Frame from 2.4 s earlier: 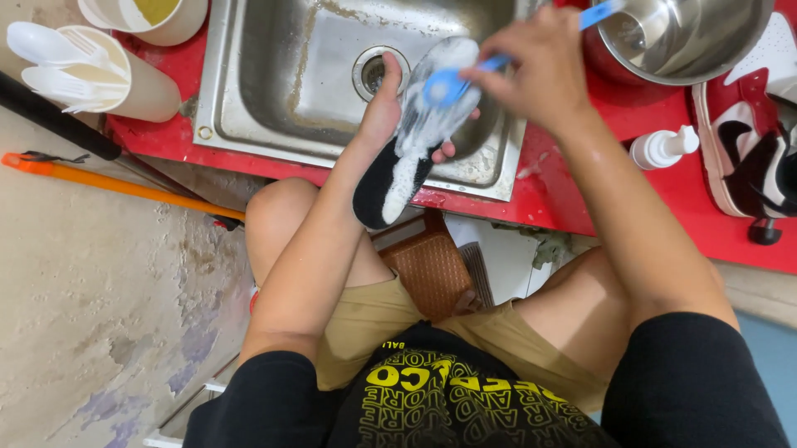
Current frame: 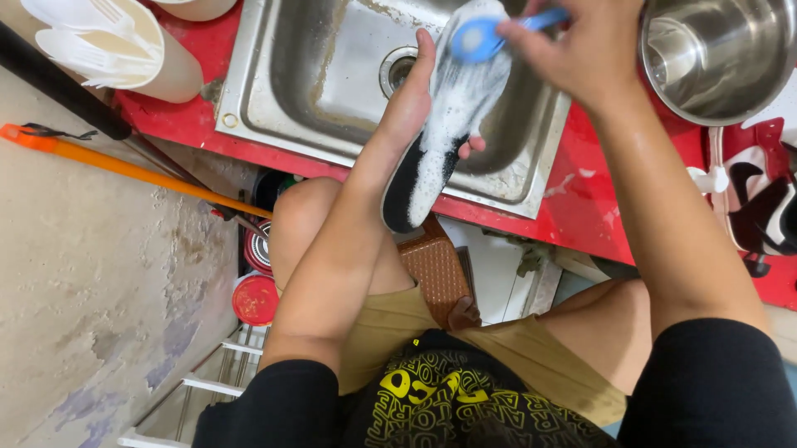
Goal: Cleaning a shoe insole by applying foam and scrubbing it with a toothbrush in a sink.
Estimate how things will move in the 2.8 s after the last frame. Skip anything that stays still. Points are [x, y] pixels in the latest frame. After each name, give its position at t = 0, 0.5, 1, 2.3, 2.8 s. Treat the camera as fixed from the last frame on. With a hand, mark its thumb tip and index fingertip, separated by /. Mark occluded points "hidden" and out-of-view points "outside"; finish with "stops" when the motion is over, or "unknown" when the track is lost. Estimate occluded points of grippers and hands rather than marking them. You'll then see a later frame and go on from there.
blue toothbrush: [538, 22] [536, 18] [557, 36] hidden [564, 33]
right hand: [483, 49]/[511, 42] [479, 37]/[508, 31] [492, 71]/[517, 57] unknown

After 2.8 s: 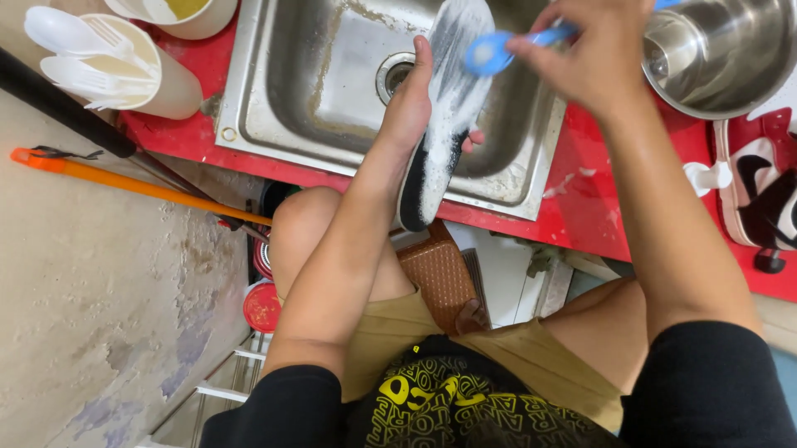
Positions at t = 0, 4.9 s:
blue toothbrush: [554, 35] [521, 56]
right hand: [506, 52]/[534, 44] [455, 96]/[480, 70]

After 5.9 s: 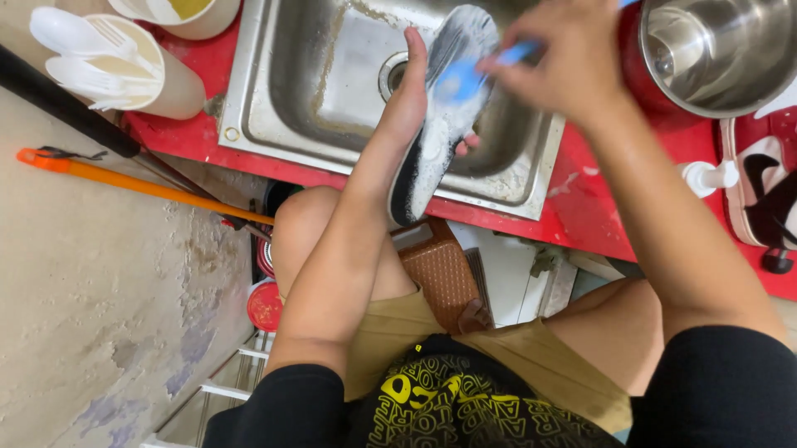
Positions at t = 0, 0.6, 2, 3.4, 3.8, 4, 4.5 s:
black foamy shoe insole: [442, 117] [442, 108] [426, 110] [346, 53] [348, 56] [343, 57] [341, 51]
blue toothbrush: [523, 50] [534, 45] [445, 70] outside outside outside outside
left hand: [407, 25]/[473, 67] [407, 27]/[482, 89] [436, 58]/[453, 71] [342, 14]/[329, 18] [346, 17]/[331, 23] stops
right hand: [456, 109]/[479, 80] [486, 57]/[516, 48] [535, 63]/[562, 41] unknown

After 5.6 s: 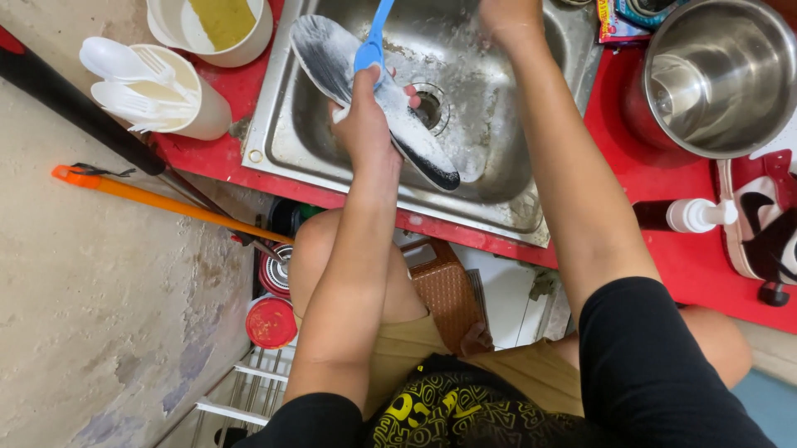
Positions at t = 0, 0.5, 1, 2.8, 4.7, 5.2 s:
black foamy shoe insole: [376, 100] [376, 103] [374, 107] hidden [396, 128] [394, 128]
blue toothbrush: [380, 17] [386, 13] [379, 24] hidden [432, 44] [433, 39]
left hand: [376, 72]/[354, 77] [377, 70]/[359, 79] [377, 76]/[373, 81] unknown

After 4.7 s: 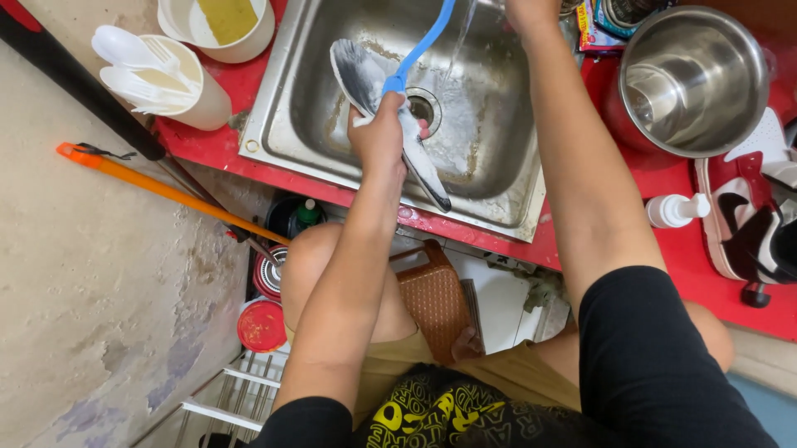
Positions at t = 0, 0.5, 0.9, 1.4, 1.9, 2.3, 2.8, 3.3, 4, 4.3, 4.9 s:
black foamy shoe insole: [394, 119] [392, 118] [392, 114] [398, 114] [415, 131] [421, 130] [427, 131] [430, 124] [440, 115] [447, 112] [445, 111]
blue toothbrush: [430, 40] [430, 35] [436, 24] [455, 57] [482, 85] [439, 142] [448, 103] [456, 121] [463, 112] [470, 108] [463, 127]
left hand: [399, 102]/[356, 101] [400, 95]/[374, 92] [402, 92]/[386, 88] [414, 94]/[421, 101] [383, 63]/[456, 92] [394, 72]/[424, 83] [417, 79]/[438, 83] [418, 80]/[419, 65] [419, 68]/[421, 69] [426, 61]/[426, 66] [426, 63]/[420, 70]

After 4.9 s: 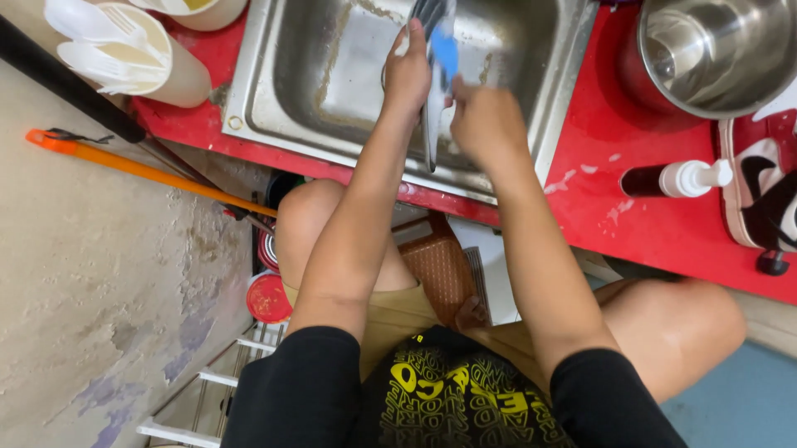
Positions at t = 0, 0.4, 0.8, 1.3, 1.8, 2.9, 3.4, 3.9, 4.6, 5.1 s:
black foamy shoe insole: [436, 75] [439, 54] [445, 65] [432, 85] [437, 89] [410, 59] [419, 62] [420, 66] [433, 85] [427, 78]
blue toothbrush: [456, 92] [457, 81] [472, 61] [452, 101] [469, 57] [435, 105] [455, 53] [439, 93] [475, 43] [444, 64]
left hand: [412, 20]/[409, 29] [414, 7]/[452, 23] [429, 36]/[432, 42] [404, 10]/[456, 35] [424, 15]/[465, 60] outside outside outside/[423, 11] [413, 10]/[449, 48] [401, 1]/[438, 31]
right hand: [469, 108]/[451, 99] [465, 95]/[449, 71] [472, 84]/[465, 51] [455, 101]/[438, 84] [473, 87]/[460, 42] [447, 139]/[429, 89] [463, 89]/[451, 42] [454, 117]/[431, 83] [481, 59]/[462, 39] [456, 90]/[436, 48]

